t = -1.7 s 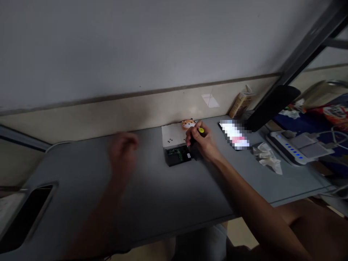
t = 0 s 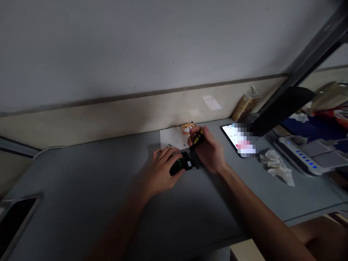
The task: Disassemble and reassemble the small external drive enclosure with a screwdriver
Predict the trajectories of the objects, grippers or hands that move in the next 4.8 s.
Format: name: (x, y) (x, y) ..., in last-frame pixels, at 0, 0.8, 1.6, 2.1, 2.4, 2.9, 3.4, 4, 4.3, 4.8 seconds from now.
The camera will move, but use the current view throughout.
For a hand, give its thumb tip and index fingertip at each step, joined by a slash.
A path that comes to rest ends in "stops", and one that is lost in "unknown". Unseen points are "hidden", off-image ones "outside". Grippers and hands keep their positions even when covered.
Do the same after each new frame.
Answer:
black and yellow screwdriver: (196, 141) (205, 139) (199, 140) (198, 143) (200, 140) (200, 141) (202, 139) (200, 140) (196, 144) (199, 140)
left hand: (181, 167)/(182, 159) (182, 167)/(184, 162) (182, 167)/(184, 163) (182, 167)/(184, 162) (183, 166)/(183, 162) (182, 164)/(181, 160) (166, 152)/(168, 157) (161, 161)/(182, 151) (167, 161)/(186, 154) (169, 160)/(185, 155)
right hand: (207, 125)/(195, 135) (202, 129)/(199, 137) (200, 129)/(201, 135) (203, 127)/(202, 136) (208, 123)/(195, 132) (211, 123)/(199, 137) (205, 122)/(199, 135) (209, 121)/(197, 135) (201, 131)/(202, 138) (206, 121)/(198, 134)

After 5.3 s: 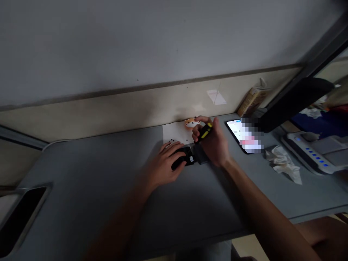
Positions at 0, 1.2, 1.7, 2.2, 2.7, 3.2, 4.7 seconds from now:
black and yellow screwdriver: (203, 134) (203, 130) (200, 132) (198, 134) (199, 134) (198, 133) (181, 136)
left hand: (183, 160)/(187, 157) (173, 147)/(176, 145) (174, 147)/(175, 149) (175, 147)/(176, 148) (177, 148)/(174, 150) (176, 149)/(175, 150) (165, 152)/(172, 153)
right hand: (214, 116)/(199, 127) (206, 118)/(202, 127) (206, 117)/(201, 129) (205, 118)/(200, 128) (204, 118)/(200, 129) (204, 118)/(200, 129) (171, 135)/(177, 138)

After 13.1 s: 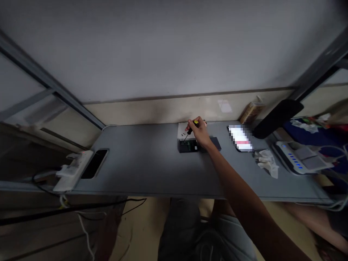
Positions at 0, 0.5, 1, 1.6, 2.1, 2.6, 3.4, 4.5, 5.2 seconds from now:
black and yellow screwdriver: (191, 128) (187, 129) (190, 127) (220, 121) (212, 141) (202, 146) (199, 147) (200, 149) (201, 135)
dark gray enclosure cover: (213, 144) (213, 144) (213, 144) (213, 144) (207, 143) (197, 147) (193, 146) (193, 147) (193, 143)
right hand: (189, 120)/(193, 124) (192, 119)/(186, 122) (193, 119)/(189, 122) (209, 122)/(214, 123) (207, 148)/(205, 141) (200, 155)/(195, 144) (195, 154)/(190, 144) (194, 151)/(191, 145) (203, 131)/(200, 134)

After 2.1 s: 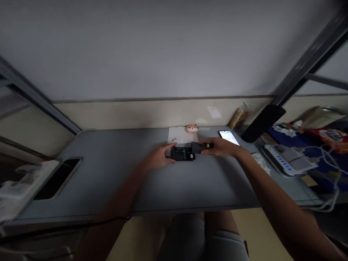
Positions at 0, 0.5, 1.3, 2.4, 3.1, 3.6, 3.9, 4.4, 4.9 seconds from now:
black and yellow screwdriver: (206, 146) (195, 151) (192, 153) (193, 155) (194, 139) (198, 137) (201, 139) (197, 141) (197, 138)
dark gray enclosure cover: (200, 148) (190, 152) (186, 152) (185, 152) (185, 148) (184, 143) stops
left hand: (174, 161)/(176, 143) (180, 163)/(180, 142) (178, 163)/(178, 142) (179, 163)/(181, 147) (177, 153)/(179, 150) (174, 143)/(175, 151) (170, 143)/(174, 140) (173, 147)/(175, 147) (167, 142)/(171, 140)
right hand: (201, 153)/(197, 145) (194, 161)/(188, 149) (188, 160)/(183, 150) (187, 157)/(184, 151) (196, 135)/(192, 139) (204, 129)/(197, 136) (207, 129)/(201, 137) (203, 131)/(197, 139) (199, 133)/(195, 137)

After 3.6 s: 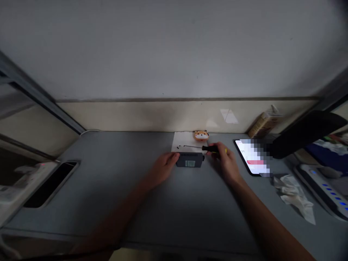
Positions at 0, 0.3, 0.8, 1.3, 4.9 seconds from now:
black and yellow screwdriver: (208, 149) (211, 152) (207, 154) (207, 149) (204, 156)
left hand: (178, 154)/(179, 162) (173, 154)/(178, 150) (176, 159)/(179, 159) (169, 152)/(176, 149) (168, 155)/(175, 150)
right hand: (216, 140)/(208, 147) (221, 140)/(212, 149) (216, 143)/(207, 151) (210, 145)/(205, 148) unknown

